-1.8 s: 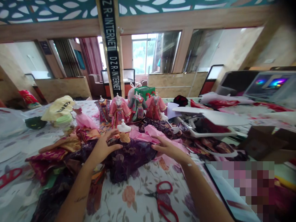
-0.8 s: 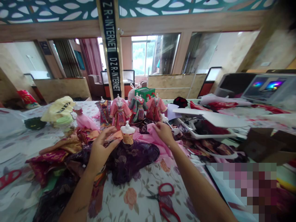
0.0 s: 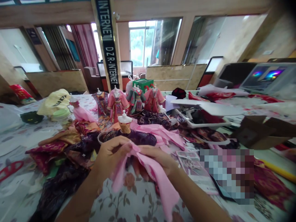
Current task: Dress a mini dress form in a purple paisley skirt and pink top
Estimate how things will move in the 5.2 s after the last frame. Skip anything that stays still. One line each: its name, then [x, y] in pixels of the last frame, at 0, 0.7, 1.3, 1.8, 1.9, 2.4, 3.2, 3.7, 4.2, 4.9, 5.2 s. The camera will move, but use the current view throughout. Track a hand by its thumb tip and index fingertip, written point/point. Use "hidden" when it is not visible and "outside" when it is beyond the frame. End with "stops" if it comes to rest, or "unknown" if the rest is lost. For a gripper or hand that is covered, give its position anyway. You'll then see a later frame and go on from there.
pink doll top: [141, 163] [124, 160] [123, 168] [135, 160] [137, 158] [140, 158] [133, 140] [122, 102] [124, 115] stops
left hand: [131, 144]/[134, 150] [127, 142]/[128, 150] [122, 155]/[126, 158] [126, 151]/[131, 146] [127, 150]/[132, 145] [130, 150]/[133, 159] [120, 135]/[129, 133] [115, 99]/[118, 101] [118, 114]/[121, 114] [125, 121]/[121, 114] [125, 122]/[120, 117]
right hand: [137, 148]/[134, 158] [138, 168]/[133, 158] [138, 159]/[136, 165] [146, 146]/[154, 155] [145, 147]/[152, 154] [150, 149]/[151, 150] [152, 130]/[144, 123] [134, 99]/[133, 99] [134, 113]/[133, 113] [135, 116]/[135, 116] [135, 118]/[135, 118]

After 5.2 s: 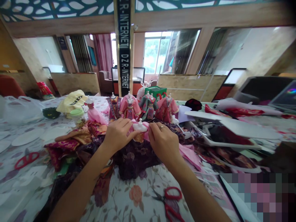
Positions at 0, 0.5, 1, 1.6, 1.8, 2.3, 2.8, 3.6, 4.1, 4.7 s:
pink doll top: [141, 128] [142, 128] [142, 130] [139, 130] [139, 130] [143, 133] [143, 134] [142, 137] [140, 136] [139, 135]
left hand: [139, 132]/[134, 125] [138, 130]/[132, 130] [132, 135]/[138, 126] [136, 141]/[140, 134] [134, 138]/[136, 133] [140, 133]/[141, 123] [141, 136]/[139, 125] [138, 142]/[138, 125] [135, 141]/[137, 125] [135, 141]/[137, 127]
right hand: [150, 129]/[149, 129] [147, 134]/[147, 137] [144, 138]/[143, 140] [142, 141]/[140, 139] [142, 142]/[140, 140] [143, 145]/[145, 148] [151, 137]/[152, 141] [144, 142]/[144, 128] [140, 144]/[141, 127] [140, 142]/[140, 129]

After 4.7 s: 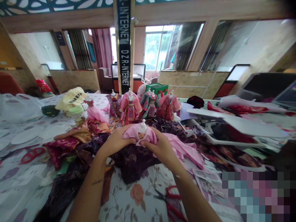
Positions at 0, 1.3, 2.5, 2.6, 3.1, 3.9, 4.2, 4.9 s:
bunch of metal ornaments: hidden hidden outside outside outside outside outside [161, 220]
left hand: [137, 140]/[139, 125] [141, 141]/[139, 132] [124, 135]/[114, 121] [124, 139]/[117, 131] [168, 184]/[173, 179] [190, 213]/outside [183, 206]/outside [162, 208]/[163, 207]
right hand: [142, 141]/[142, 127] [138, 141]/[139, 135] unknown

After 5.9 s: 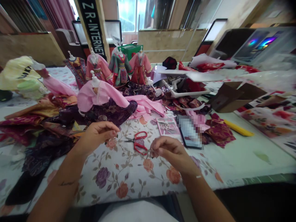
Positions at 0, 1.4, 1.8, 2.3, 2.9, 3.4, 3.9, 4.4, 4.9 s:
small metal chain necklace: [151, 153] [147, 147] [129, 121] [106, 113] [101, 106] [101, 101] [92, 91] [91, 78] [95, 80]
left hand: [117, 132]/[118, 131] [147, 123]/[151, 117] [132, 129]/[130, 121] [101, 111]/[109, 114] [90, 105]/[97, 106] [90, 100]/[94, 100] [81, 90]/[84, 90] [83, 76]/[88, 75] [89, 74]/[94, 72]
right hand: [156, 150]/[154, 149] [147, 147]/[148, 150] [127, 119]/[131, 123] [106, 113]/[109, 113] [110, 107]/[106, 107] [107, 98]/[108, 99] [101, 87]/[103, 90] [99, 76]/[97, 79] [100, 75]/[100, 78]

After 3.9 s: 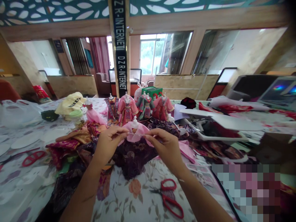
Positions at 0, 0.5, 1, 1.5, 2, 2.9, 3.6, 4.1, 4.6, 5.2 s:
small metal chain necklace: [136, 135] [134, 122] [134, 122] [135, 123] [134, 124] [133, 124] [135, 125] [138, 127] stops
left hand: [127, 133]/[129, 132] [130, 121]/[133, 120] [132, 118]/[135, 117] [132, 118]/[135, 119] [134, 122]/[135, 120] [133, 123]/[134, 121] [132, 123]/[133, 118] [116, 132]/[115, 124] unknown
right hand: [146, 135]/[146, 136] [142, 123]/[140, 125] [141, 120]/[139, 122] [142, 120]/[139, 121] [137, 123]/[136, 122] [136, 124]/[134, 122] [139, 124]/[136, 121] [163, 134]/[160, 131] [142, 150]/[143, 134] [139, 144]/[138, 136]

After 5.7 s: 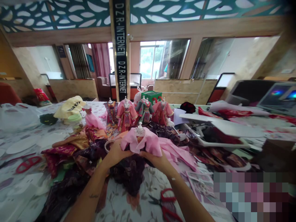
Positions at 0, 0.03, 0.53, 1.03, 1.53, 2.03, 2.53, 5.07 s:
mini dress form with purple paisley skirt: [134, 162] [134, 162] [132, 163] [128, 161] [133, 163] [131, 162] [117, 151] [139, 159]
pink doll top: [140, 141] [140, 141] [138, 141] [136, 137] [140, 138] [143, 139] [124, 130] [138, 133]
small metal chain necklace: [140, 133] [140, 133] [140, 133] [140, 133] [144, 130] [159, 129] [188, 184] hidden
left hand: [135, 152]/[134, 145] [135, 152]/[135, 144] [137, 154]/[137, 140] [134, 152]/[132, 138] [139, 152]/[137, 145] [135, 151]/[133, 144] [123, 144]/[119, 137] unknown
right hand: [140, 152]/[139, 142] [140, 152]/[139, 142] [139, 153]/[140, 141] [156, 142]/[152, 136] [147, 132]/[144, 128] [166, 125]/[164, 127] [190, 187]/[193, 195] [147, 146]/[151, 138]

